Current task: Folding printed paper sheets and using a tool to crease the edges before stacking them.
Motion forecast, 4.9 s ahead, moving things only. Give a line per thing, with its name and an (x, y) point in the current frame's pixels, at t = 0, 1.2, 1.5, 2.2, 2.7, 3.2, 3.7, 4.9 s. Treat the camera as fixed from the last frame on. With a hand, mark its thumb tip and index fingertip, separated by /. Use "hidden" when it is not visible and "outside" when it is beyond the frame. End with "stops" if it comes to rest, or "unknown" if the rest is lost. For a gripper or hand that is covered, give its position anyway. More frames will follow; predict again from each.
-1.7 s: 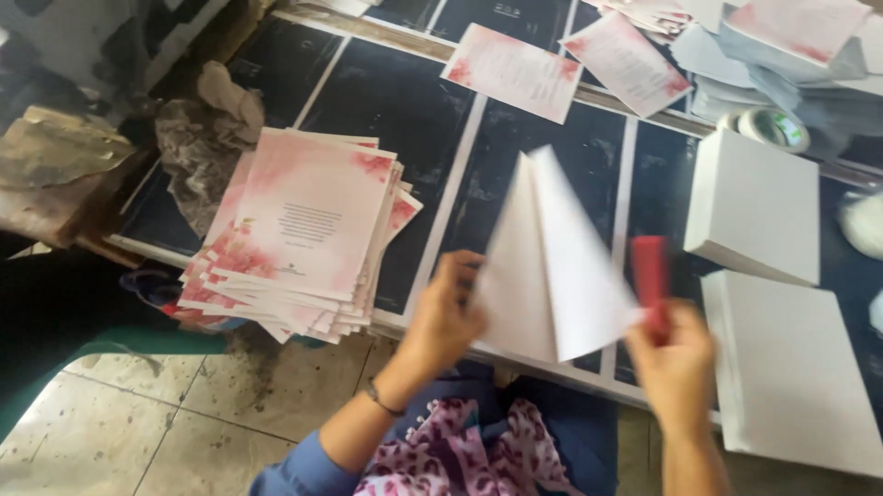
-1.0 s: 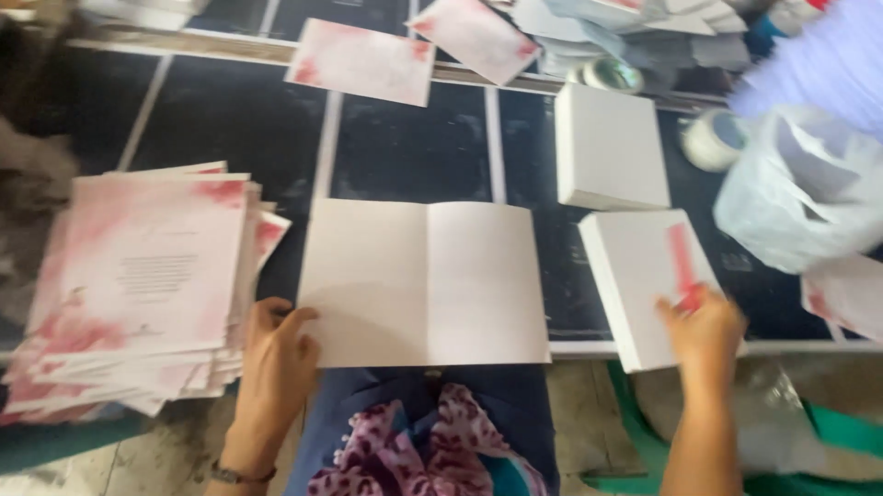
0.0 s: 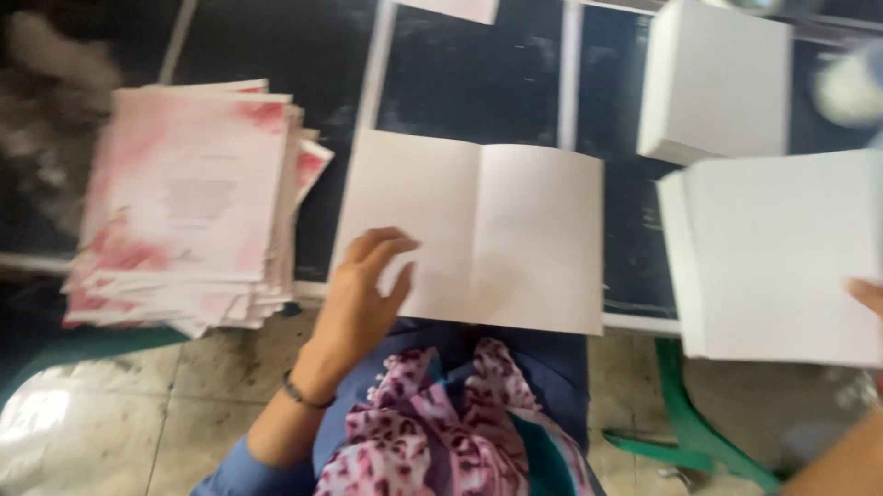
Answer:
red creasing tool: hidden hidden hidden (652, 261) (646, 261) (621, 237) (608, 232) (506, 140)
pink floral folded card: (476, 234) (477, 230) (472, 231) (422, 218) (462, 232) (474, 233) (464, 230) (523, 233)
white insert sheet: (786, 259) (792, 270) (741, 263) (546, 235) (545, 233) (544, 240) (530, 239) hidden
left hand: (411, 267)/(418, 246) (417, 271)/(422, 252) (445, 281)/(453, 259) (470, 301)/(469, 271) (470, 306)/(468, 274) (476, 331)/(492, 311) (428, 280)/(415, 242) (538, 367)/(571, 339)
right hand: (848, 287)/(836, 296) (817, 278)/(830, 295) unknown

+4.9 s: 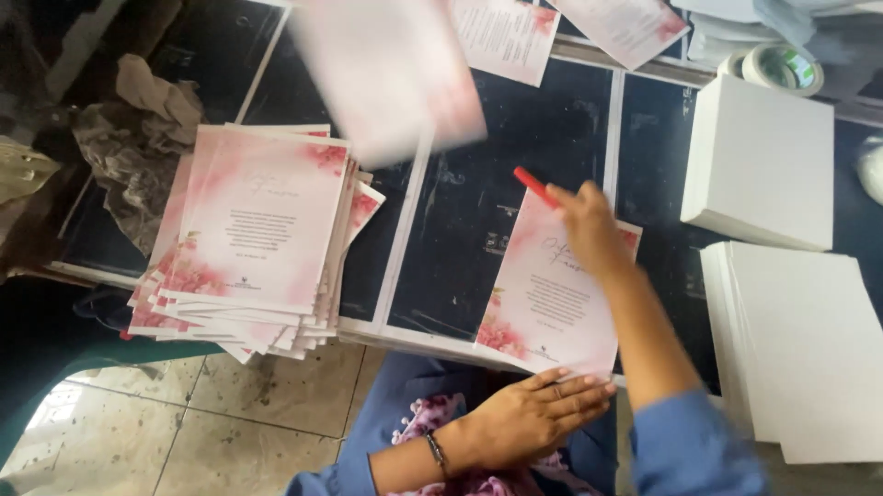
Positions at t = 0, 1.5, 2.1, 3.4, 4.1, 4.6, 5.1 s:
red creasing tool: (546, 194) (550, 204) (406, 150) (839, 345) (835, 423) (703, 352) (696, 352)
pink floral folded card: (559, 287) (338, 276) (270, 260) stops
pink floral folded card: (389, 72) (389, 72) (497, 141) (518, 298) (518, 300) (461, 270) (469, 275)
white insert sheet: (807, 351) (807, 351) (807, 351) (826, 359) (740, 304) (592, 305) (594, 306)
left hand: (570, 429)/(606, 404) (223, 327)/(218, 285) (257, 321)/(254, 298) (378, 334)/(399, 312) (496, 345)/(504, 325) (513, 351)/(510, 325) (512, 352)/(509, 326)
right hand: (563, 216)/(551, 190) (532, 229)/(542, 224) (425, 171)/(432, 167) (779, 376)/(806, 392) (799, 385)/(825, 362) (649, 344)/(671, 326) (646, 344)/(667, 329)

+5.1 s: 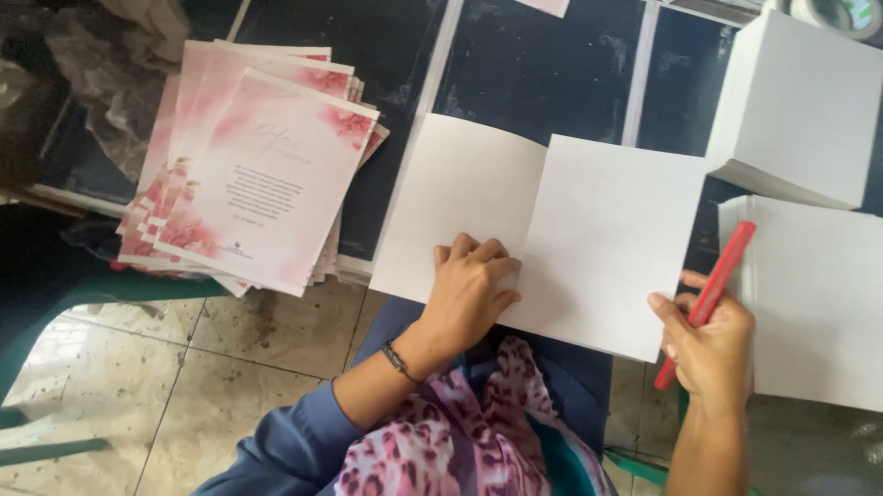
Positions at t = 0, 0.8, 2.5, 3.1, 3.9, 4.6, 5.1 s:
red creasing tool: (706, 303) (678, 268) (498, 250) (627, 232) (560, 2) (488, 12) (655, 198)
pink floral folded card: (476, 214) (518, 231) (567, 231) (571, 242) (286, 174) stops
pink floral folded card: hidden hidden outside outside outside (517, 47) (553, 239)
left hand: (515, 297)/(515, 270) (454, 352)/(465, 317) (552, 386)/(574, 365) (509, 286)/(497, 241) (353, 208)/(357, 188) (434, 212)/(412, 164) (490, 311)/(471, 254)
right hand: (655, 294)/(678, 280) (634, 302)/(659, 292) (526, 255)/(547, 274) (639, 264)/(632, 232) (554, 35)/(565, 36) (517, 60)/(523, 51) (641, 229)/(658, 242)

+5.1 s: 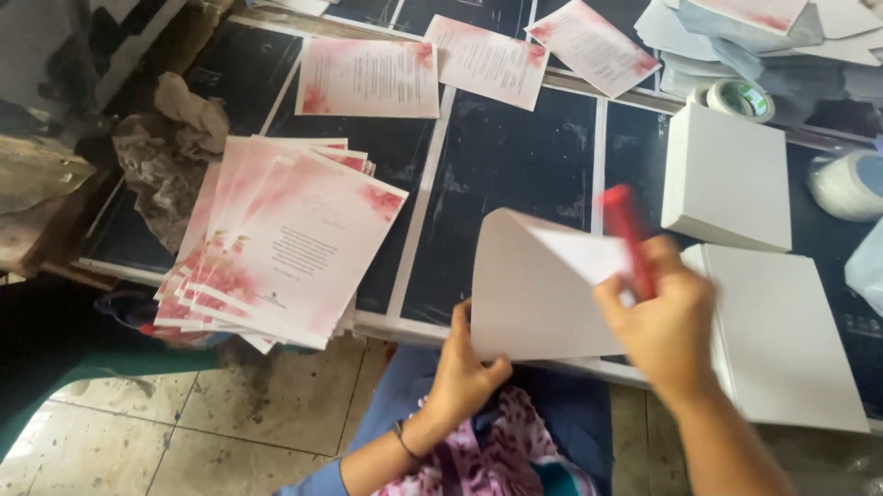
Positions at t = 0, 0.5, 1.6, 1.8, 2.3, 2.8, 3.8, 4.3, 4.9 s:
red creasing tool: (631, 248) (794, 170) (873, 425) (795, 310) (711, 303) (681, 284) (671, 281) (662, 316) (524, 337)
pink floral folded card: (552, 287) (600, 283) (553, 276) (533, 268) (492, 262) (535, 278) (591, 276) stops
white insert sheet: (784, 342) hidden (781, 284) (677, 271) (614, 282) (605, 286) hidden hidden hidden
left hand: (503, 354)/(481, 305) (449, 217)/(442, 171) (522, 298)/(527, 281) (577, 326)/(572, 300) (542, 331)/(539, 311) (539, 337)/(544, 312) (579, 326)/(579, 282) (599, 347)/(591, 289) (593, 412)/(610, 389)
right hand: (623, 273)/(638, 283) (747, 215)/(773, 195) (854, 398)/(843, 344) (730, 317)/(754, 291) (665, 306)/(681, 291) (649, 313)/(671, 303) (650, 310)/(657, 311) (630, 357)/(655, 324) (571, 337)/(544, 320)

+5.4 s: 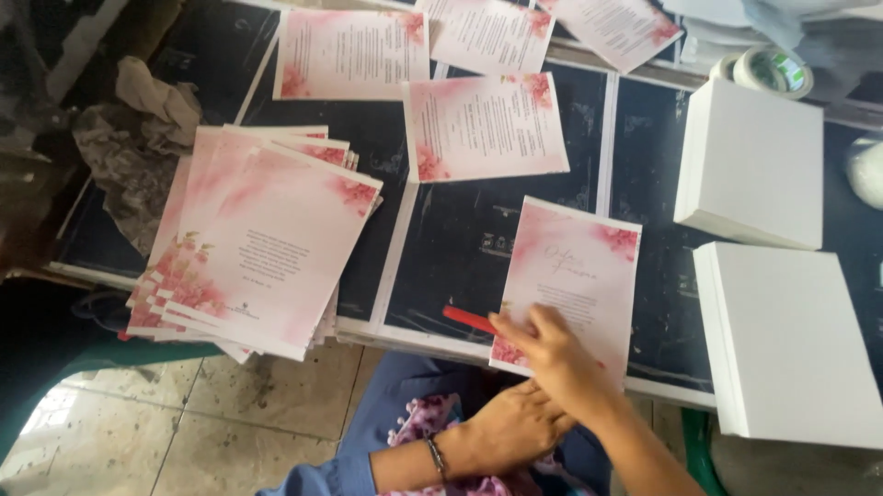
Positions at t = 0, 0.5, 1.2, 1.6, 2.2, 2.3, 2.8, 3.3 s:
red creasing tool: (486, 325) (533, 346) (614, 195) (550, 178) (528, 197) (525, 228) (714, 330) (877, 332)
pink floral folded card: (570, 292) (569, 296) (478, 278) (301, 261) (233, 233) stops
pink floral folded card: (486, 127) (486, 127) (486, 127) (482, 130) (503, 151) (517, 198) (535, 259) (518, 290)
left hand: (569, 431)/(587, 413) (472, 358)/(471, 321) (406, 308)/(413, 259) (206, 277)/(192, 245) (391, 300)/(383, 266) (427, 312)/(426, 288) (401, 308)/(396, 299) (385, 331)/(391, 310)
right hand: (498, 310)/(521, 329) (590, 378)/(546, 327) (601, 221)/(612, 210) (546, 183)/(551, 175) (547, 216)/(561, 214) (538, 251)/(546, 256) (680, 335)/(677, 342) (801, 355)/(858, 369)

